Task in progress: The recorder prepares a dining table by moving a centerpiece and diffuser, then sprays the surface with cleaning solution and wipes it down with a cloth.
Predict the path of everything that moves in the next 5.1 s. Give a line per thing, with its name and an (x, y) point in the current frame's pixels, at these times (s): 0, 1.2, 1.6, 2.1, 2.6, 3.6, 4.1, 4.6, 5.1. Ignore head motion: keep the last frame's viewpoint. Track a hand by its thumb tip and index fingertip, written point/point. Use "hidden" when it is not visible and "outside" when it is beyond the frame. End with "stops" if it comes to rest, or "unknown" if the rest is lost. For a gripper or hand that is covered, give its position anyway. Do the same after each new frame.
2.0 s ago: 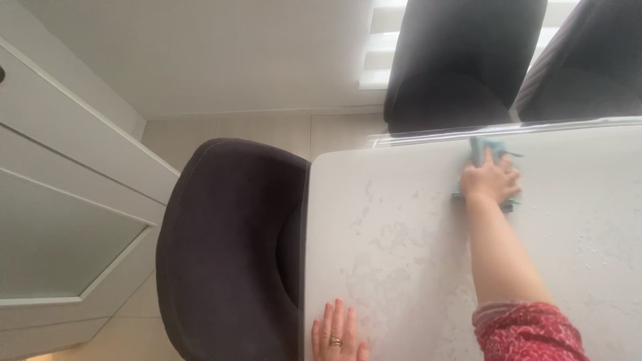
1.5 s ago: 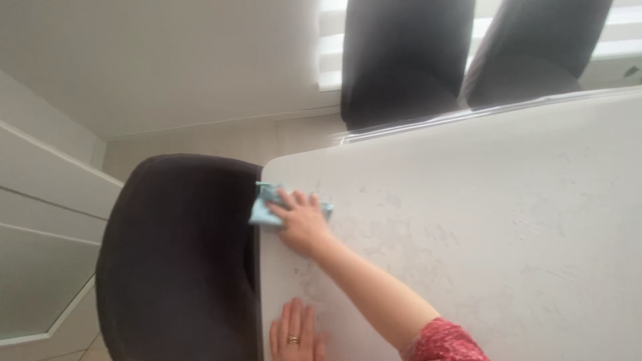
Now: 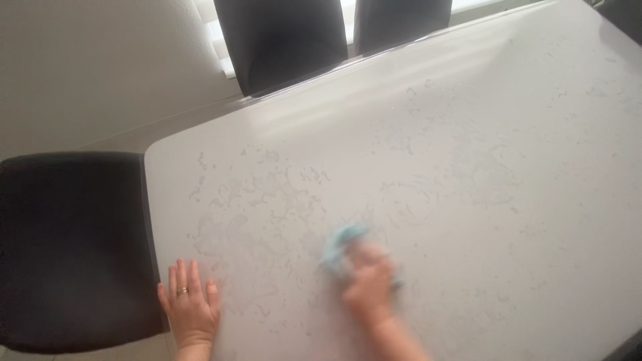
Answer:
light blue cleaning cloth: (355, 257) outside (451, 351) (387, 288) (491, 144) (357, 107) (444, 87) (269, 131) (481, 122)
left hand: (212, 283)/(193, 263) outside outside (302, 327)/(284, 299) (314, 215)/(296, 200) (314, 217)/(293, 201) (319, 219)/(296, 201) (318, 216)/(294, 199) (293, 228)/(267, 210)
right hand: (348, 272)/(338, 249) outside (428, 343)/(442, 317) (388, 308)/(366, 285) (482, 143)/(491, 143) (359, 117)/(344, 105) (434, 87)/(441, 82) (277, 147)/(255, 130) (474, 118)/(487, 118)

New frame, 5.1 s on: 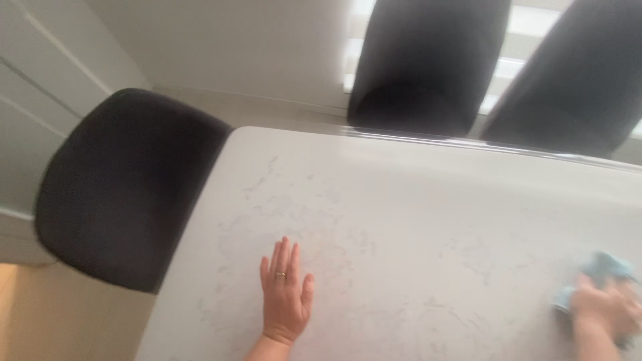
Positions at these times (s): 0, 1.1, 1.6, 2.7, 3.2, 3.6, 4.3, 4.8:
light blue cleaning cloth: (599, 286) (239, 182) (550, 306) (629, 216) (618, 180) outside outside outside
left hand: (310, 277)/(297, 245) (265, 273)/(255, 243) (265, 263)/(255, 240) (502, 272)/(493, 240) (490, 274)/(482, 241) (490, 272)/(482, 240) (466, 269)/(453, 238) (486, 275)/(471, 241)
right hand: (591, 276)/(611, 286) (234, 202)/(221, 180) (532, 295)/(555, 282) (619, 206)/(620, 199) (607, 176)/(615, 170) outside outside outside

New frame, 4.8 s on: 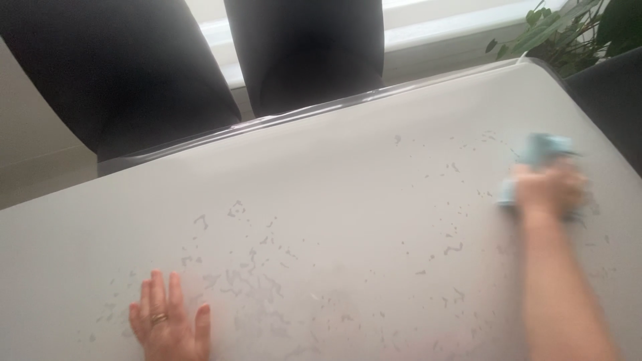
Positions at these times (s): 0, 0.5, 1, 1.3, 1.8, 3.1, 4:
light blue cleaning cloth: (541, 171) (321, 354) outside outside outside outside (559, 207)
left hand: (205, 311)/(175, 280) (193, 325)/(157, 297) outside outside outside outside/(328, 330) (326, 359)/(307, 324)
right hand: (526, 168)/(555, 164) outside/(293, 359) (412, 356)/(443, 352) outside outside outside (544, 205)/(576, 189)

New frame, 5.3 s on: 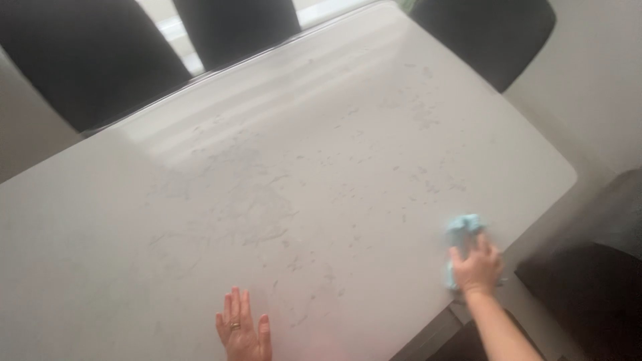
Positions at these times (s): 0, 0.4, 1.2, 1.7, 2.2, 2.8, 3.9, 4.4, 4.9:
light blue cleaning cloth: (469, 249) (287, 310) (224, 286) (297, 212) outside (200, 221) outside outside (295, 351)
left hand: (265, 320)/(246, 296) outside/(187, 348) outside outside outside outside outside outside outside
right hand: (453, 250)/(476, 233) (282, 331)/(268, 308) (222, 302)/(208, 283) (290, 227)/(280, 203) outside (196, 230)/(186, 212) outside outside outside/(279, 349)

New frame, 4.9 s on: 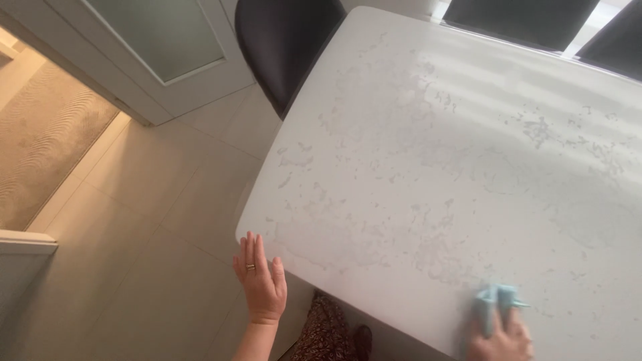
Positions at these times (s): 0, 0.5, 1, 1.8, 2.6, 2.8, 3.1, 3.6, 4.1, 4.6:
light blue cleaning cloth: (499, 315) (293, 235) (346, 180) (410, 253) (478, 311) (580, 295) outside outside outside outside
left hand: (277, 260)/(260, 238) (232, 269)/(209, 249) (264, 202)/(250, 177) (420, 235)/(426, 206) (513, 272)/(521, 245) (528, 260)/(535, 232) (503, 267)/(510, 242) (499, 258)/(506, 234) (454, 234)/(456, 211) (522, 247)/(520, 223)
right hand: (483, 326)/(486, 300) (286, 252)/(278, 218) (338, 193)/(339, 171) (378, 250)/(388, 227) (451, 305)/(450, 286) (561, 294)/(568, 270) outside outside/(541, 347) (640, 274)/outside outside

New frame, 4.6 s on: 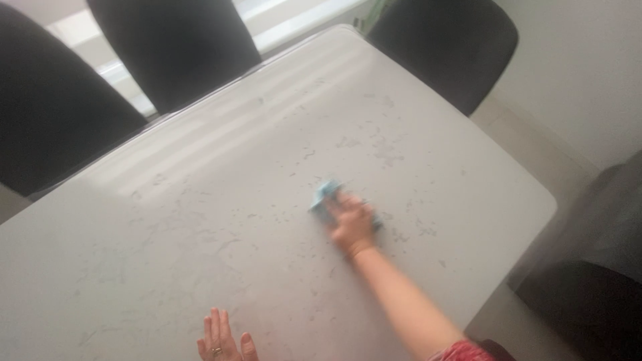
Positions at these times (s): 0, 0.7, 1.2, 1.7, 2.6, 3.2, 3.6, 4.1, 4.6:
light blue cleaning cloth: (339, 208) (467, 288) outside (365, 290) (291, 278) outside (90, 322) outside outside
left hand: (244, 333)/(224, 315) (270, 346)/(253, 322) outside outside outside outside outside outside outside
right hand: (331, 220)/(325, 197) (449, 290)/(461, 274) outside (347, 291)/(362, 273) (273, 284)/(281, 257) outside (83, 339)/(74, 310) outside outside

